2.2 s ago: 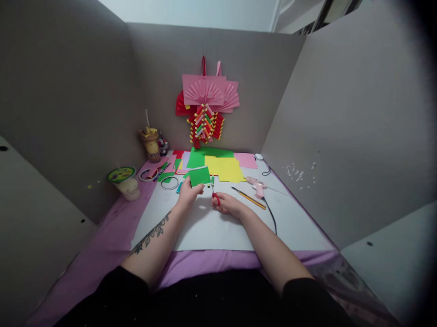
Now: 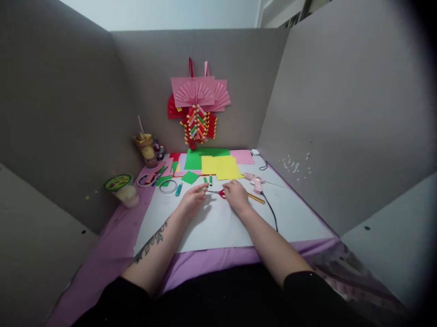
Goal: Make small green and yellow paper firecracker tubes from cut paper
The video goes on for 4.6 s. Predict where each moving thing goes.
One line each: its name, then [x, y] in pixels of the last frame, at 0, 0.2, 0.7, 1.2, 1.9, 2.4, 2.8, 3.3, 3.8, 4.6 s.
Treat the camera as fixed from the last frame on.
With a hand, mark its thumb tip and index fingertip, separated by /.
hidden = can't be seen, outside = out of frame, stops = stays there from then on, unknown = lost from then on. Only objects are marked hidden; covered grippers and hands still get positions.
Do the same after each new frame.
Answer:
small green paper rectangle with taped edge: [194, 193] [194, 193] [194, 193] [194, 193] [194, 193] [194, 193] [194, 194] [192, 196] [187, 199] [186, 198]
left hand: [207, 195]/[208, 185] [211, 201]/[214, 186] [212, 203]/[215, 187] [214, 203]/[214, 183] [213, 197]/[212, 185] [203, 189]/[204, 184] [190, 193]/[195, 189] [200, 202]/[200, 198] [193, 204]/[196, 195] [193, 200]/[192, 188]
right hand: [223, 189]/[221, 191] [214, 189]/[215, 189] [216, 187]/[218, 190] [218, 187]/[220, 189] [281, 172]/[281, 172] [272, 169]/[272, 169] [241, 187]/[238, 184] [215, 198]/[210, 195] [195, 203]/[192, 193] [207, 197]/[203, 188]

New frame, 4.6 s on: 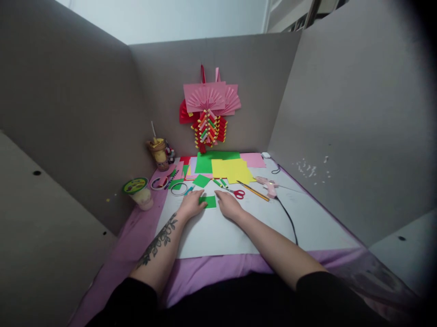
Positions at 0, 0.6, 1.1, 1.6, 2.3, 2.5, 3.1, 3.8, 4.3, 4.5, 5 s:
small green paper rectangle with taped edge: [209, 202] [194, 198] stops
small yellow paper rectangle: [219, 168] [219, 168] [219, 168] [218, 175] [216, 187] stops
left hand: [206, 203]/[204, 191] [201, 198]/[205, 192] [200, 197]/[205, 192] [197, 196]/[202, 191] [213, 205]/[216, 203] [211, 202]/[214, 203] [212, 204]/[214, 206] [211, 201]/[212, 205] stops
right hand: [220, 201]/[215, 192] [225, 186]/[221, 183] [223, 185]/[215, 180] unknown

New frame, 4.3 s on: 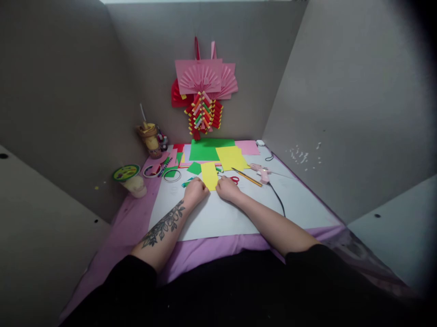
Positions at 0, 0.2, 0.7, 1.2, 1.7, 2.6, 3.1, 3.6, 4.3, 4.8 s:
left hand: [205, 188]/[205, 191] [205, 188]/[205, 191] [205, 188]/[205, 190] [209, 190]/[215, 191] [210, 191]/[212, 192] [201, 189]/[206, 190] [204, 191]/[211, 190] [208, 193]/[209, 194] [203, 194]/[204, 197] [203, 193]/[204, 195]
right hand: [218, 185]/[218, 186] [218, 185]/[219, 186] [218, 185]/[219, 185] [223, 185]/[219, 184] [222, 192]/[217, 194] [225, 189]/[220, 187] [217, 193]/[211, 192] [218, 192]/[214, 193] [219, 189]/[214, 186] [225, 193]/[220, 194]

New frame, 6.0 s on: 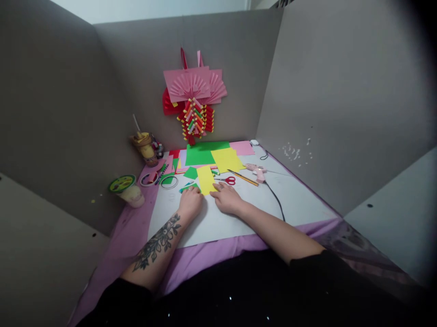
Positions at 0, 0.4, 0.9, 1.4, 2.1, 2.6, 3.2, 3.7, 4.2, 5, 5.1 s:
thin yellow tool with dark tip: [244, 177] [244, 177] [244, 177] [243, 176] [234, 190] [234, 191] [235, 193] stops
left hand: [200, 198]/[202, 201] [198, 196]/[201, 198] [202, 196]/[207, 195] [196, 194]/[203, 193] [206, 195]/[211, 196] [210, 195]/[216, 192] [212, 195]/[216, 192] [213, 195]/[214, 193] [204, 197]/[211, 196] [207, 199]/[213, 196] [208, 199]/[213, 196]
right hand: [216, 199]/[210, 194] [225, 191]/[220, 192] [235, 178]/[231, 175] [244, 175]/[242, 173] [233, 188]/[230, 188] [233, 190]/[229, 190] [235, 192]/[231, 193] [234, 193]/[231, 195] stops

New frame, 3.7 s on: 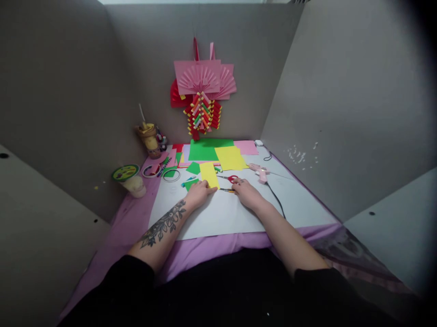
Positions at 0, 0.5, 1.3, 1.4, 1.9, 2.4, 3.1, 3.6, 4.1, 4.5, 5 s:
left hand: [214, 191]/[215, 189] [205, 192]/[212, 192] [209, 194]/[214, 192] [209, 194]/[214, 192] [210, 194]/[214, 192] [207, 191]/[210, 192] stops

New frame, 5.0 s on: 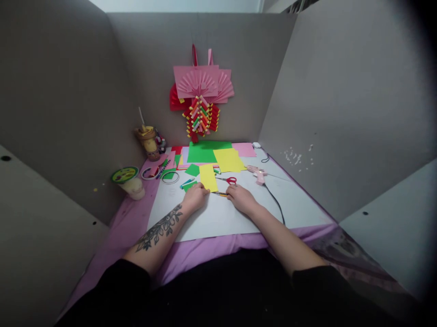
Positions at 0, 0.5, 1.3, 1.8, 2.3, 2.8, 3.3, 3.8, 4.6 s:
right hand: [228, 196]/[227, 196] [227, 197]/[225, 196] [226, 197]/[226, 197] [226, 197]/[224, 196] [225, 198]/[223, 197] [224, 198]/[222, 197] [223, 199]/[221, 198] [221, 199]/[220, 198] [219, 198]/[218, 197]

